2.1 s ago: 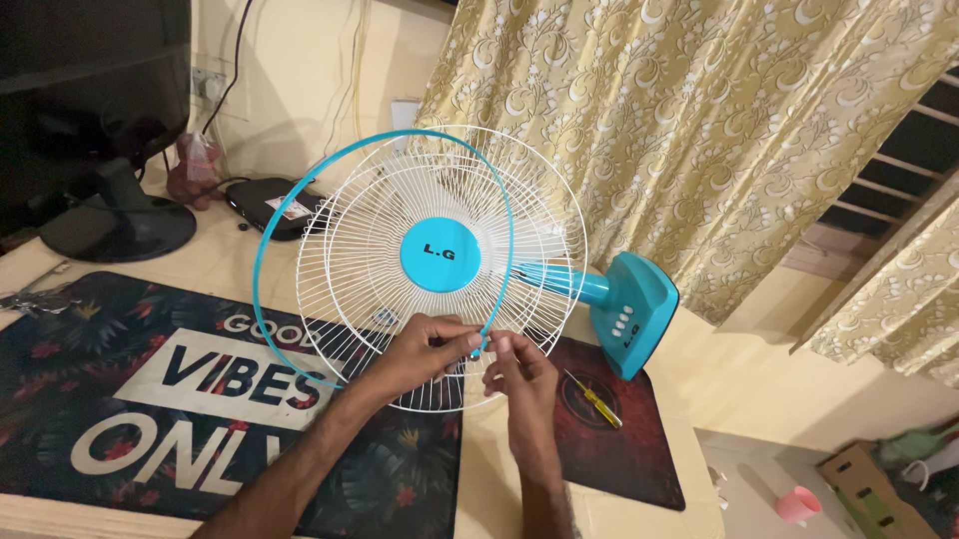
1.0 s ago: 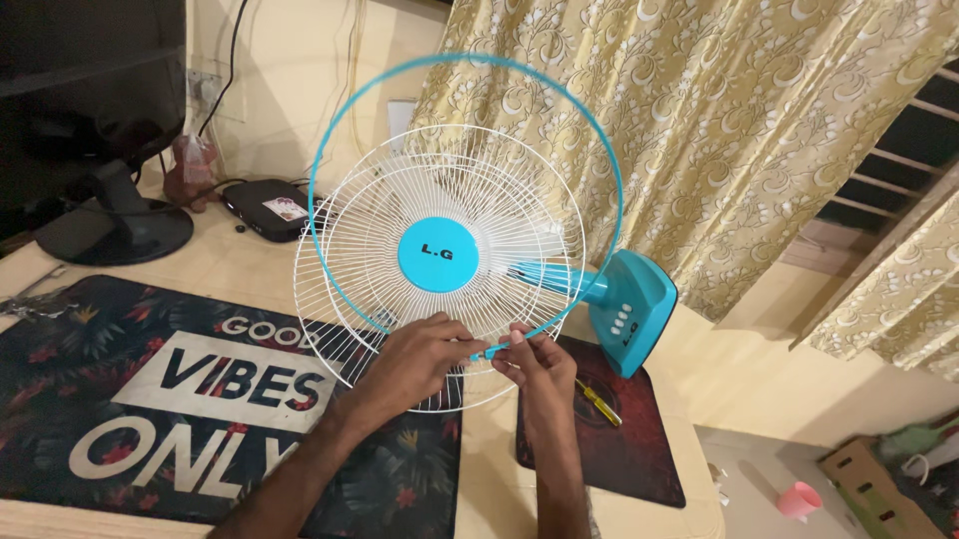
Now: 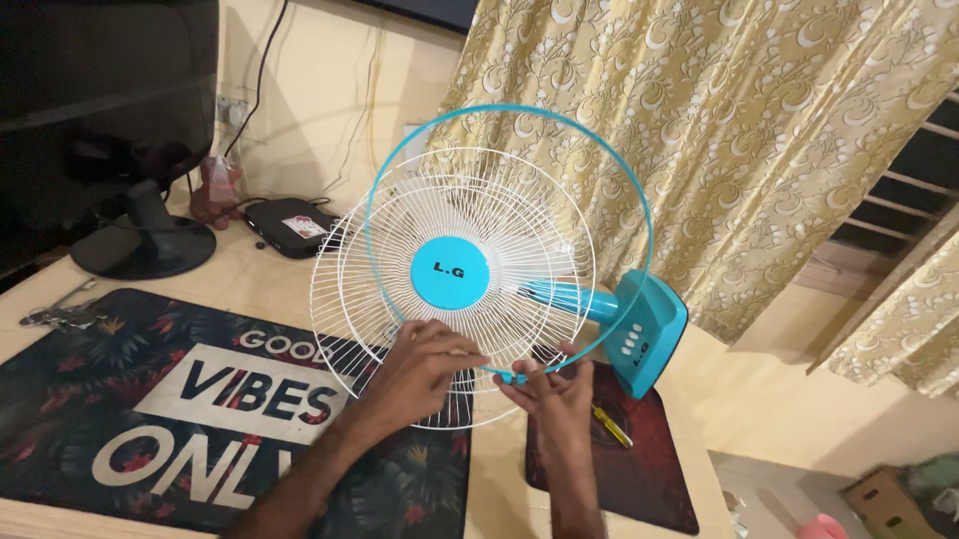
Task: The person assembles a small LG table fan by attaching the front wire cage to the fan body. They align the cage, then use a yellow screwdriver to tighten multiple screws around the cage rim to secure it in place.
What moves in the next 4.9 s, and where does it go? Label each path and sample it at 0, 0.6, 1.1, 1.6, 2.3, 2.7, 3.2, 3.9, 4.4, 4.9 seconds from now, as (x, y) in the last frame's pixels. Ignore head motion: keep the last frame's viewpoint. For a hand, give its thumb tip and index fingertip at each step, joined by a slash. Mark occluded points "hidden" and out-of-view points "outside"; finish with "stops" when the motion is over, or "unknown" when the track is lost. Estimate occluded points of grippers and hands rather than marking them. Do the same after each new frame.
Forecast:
teal plastic rim ring: (509, 241) (520, 236) (527, 208) (512, 224) (486, 233) (479, 259) (489, 255) (487, 239) (458, 267) (458, 268)
white wire front cage with teal LG badge: (450, 273) (447, 272) (352, 279) (271, 263) (264, 302) (225, 358) (184, 340) (176, 340) stops
left hand: (448, 373)/(486, 360) (315, 270)/(323, 284) (180, 275)/(198, 286) (100, 292)/(122, 294) (255, 300)/(216, 283) (364, 416)/(331, 327) (291, 399)/(289, 334) (353, 243)/(331, 235) (328, 275)/(326, 264) (332, 295)/(331, 284)
right hand: (532, 363)/(558, 347) (550, 349)/(570, 328) (552, 350)/(570, 323) (544, 352)/(565, 327) (534, 357)/(554, 331) (530, 361)/(549, 335) (534, 358)/(554, 332) (537, 349)/(561, 323) (544, 351)/(563, 316) (564, 341)/(582, 317)

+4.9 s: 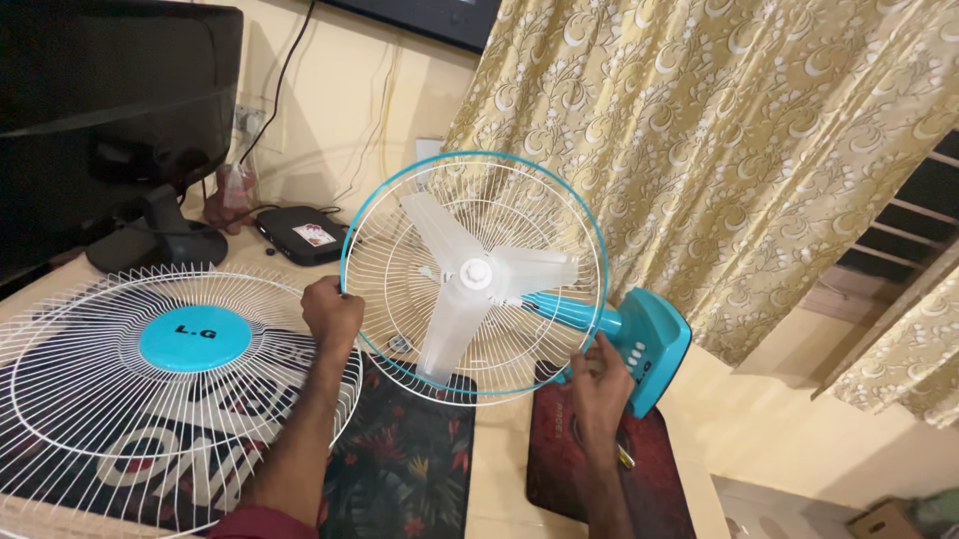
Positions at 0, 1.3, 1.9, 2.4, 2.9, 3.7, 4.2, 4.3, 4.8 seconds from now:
left hand: (349, 295)/(348, 285) (350, 311)/(346, 305) (356, 293)/(344, 290) (363, 287)/(345, 268) (359, 276)/(345, 267) (360, 282)/(346, 278) (362, 286)/(353, 284) stops
right hand: (577, 352)/(596, 328) (574, 351)/(588, 334) (577, 339)/(590, 326) (579, 339)/(592, 325) (584, 325)/(599, 312) stops

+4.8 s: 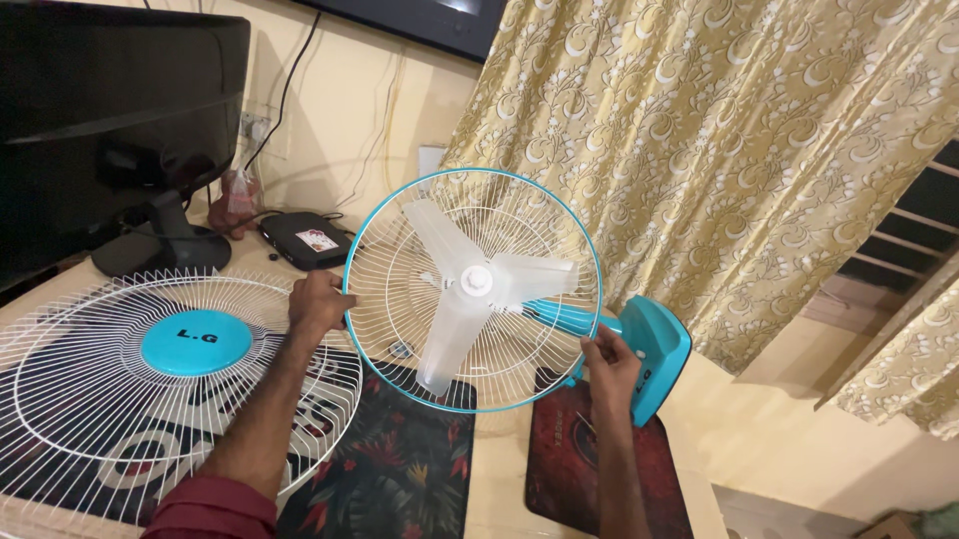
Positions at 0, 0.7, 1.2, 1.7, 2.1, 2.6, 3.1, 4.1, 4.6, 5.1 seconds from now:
left hand: (360, 299)/(349, 294) (361, 301)/(350, 296) (358, 304)/(348, 291) (359, 305)/(342, 288) (499, 371)/(498, 352) (534, 400)/(538, 391) (526, 412)/(537, 392) (446, 408)/(447, 408) (423, 398)/(432, 393) (427, 406)/(442, 402)
right hand: (585, 340)/(595, 327) (581, 347)/(590, 331) (573, 362)/(581, 352) (571, 363)/(580, 352) (571, 363)/(580, 352) (571, 364)/(581, 354) (575, 366)/(578, 361) (499, 402)/(499, 415) (507, 397)/(500, 415) (507, 397)/(500, 416)

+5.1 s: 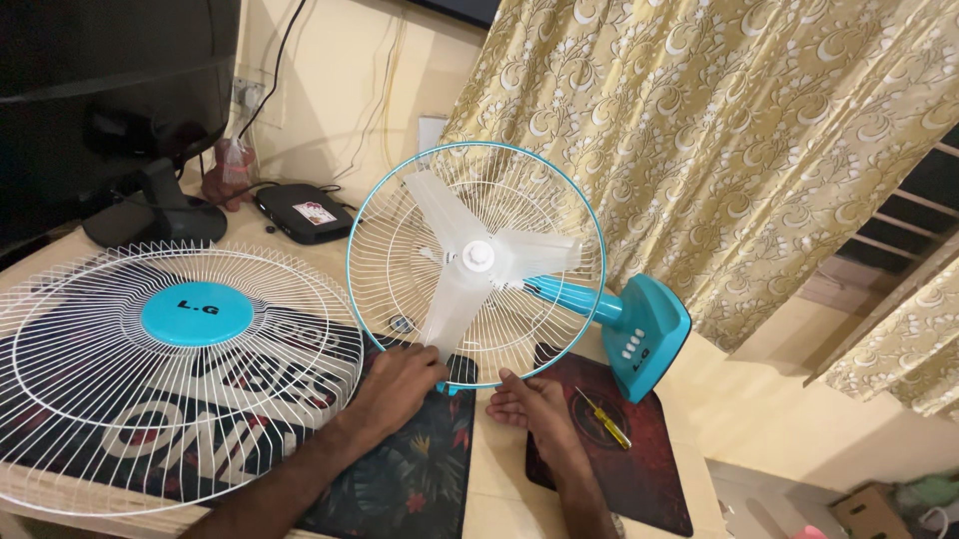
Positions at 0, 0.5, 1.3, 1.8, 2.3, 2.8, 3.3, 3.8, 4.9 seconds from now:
yellow screwdriver: (604, 419) (604, 419) (538, 401) (490, 407) (490, 404) (490, 403) (488, 402) (492, 405) (482, 404)
right hand: (506, 374)/(498, 392) (559, 373)/(563, 392) (545, 423)/(536, 388) (505, 415)/(503, 398) (499, 410)/(499, 395) (502, 403)/(500, 396) (495, 409)/(508, 395) (494, 410)/(511, 393) (503, 399)/(506, 411)

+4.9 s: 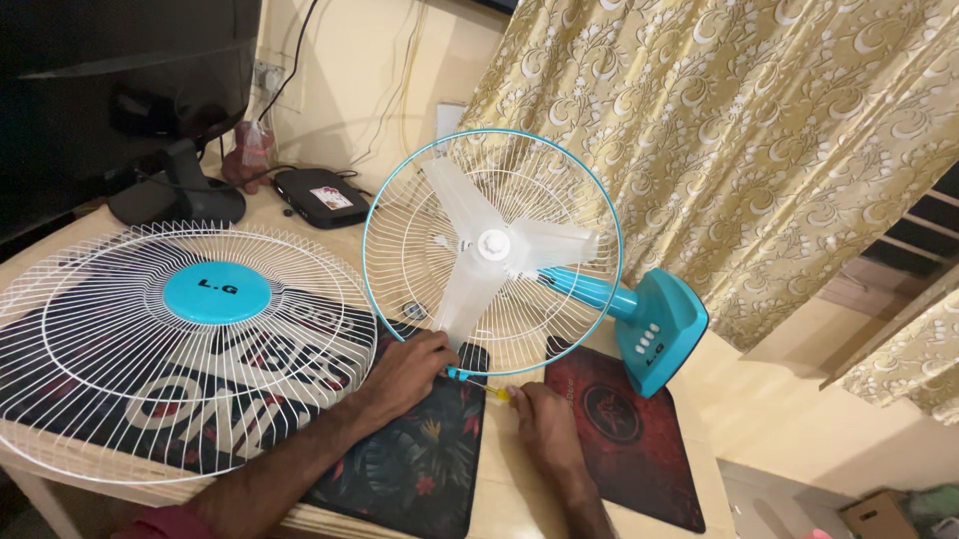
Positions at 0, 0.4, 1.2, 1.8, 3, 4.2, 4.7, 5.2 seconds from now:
right hand: (515, 390)/(517, 402) (496, 408)/(510, 389) (517, 396)/(526, 386) (519, 397)/(529, 384) (508, 409)/(518, 393) (519, 396)/(522, 392) stops

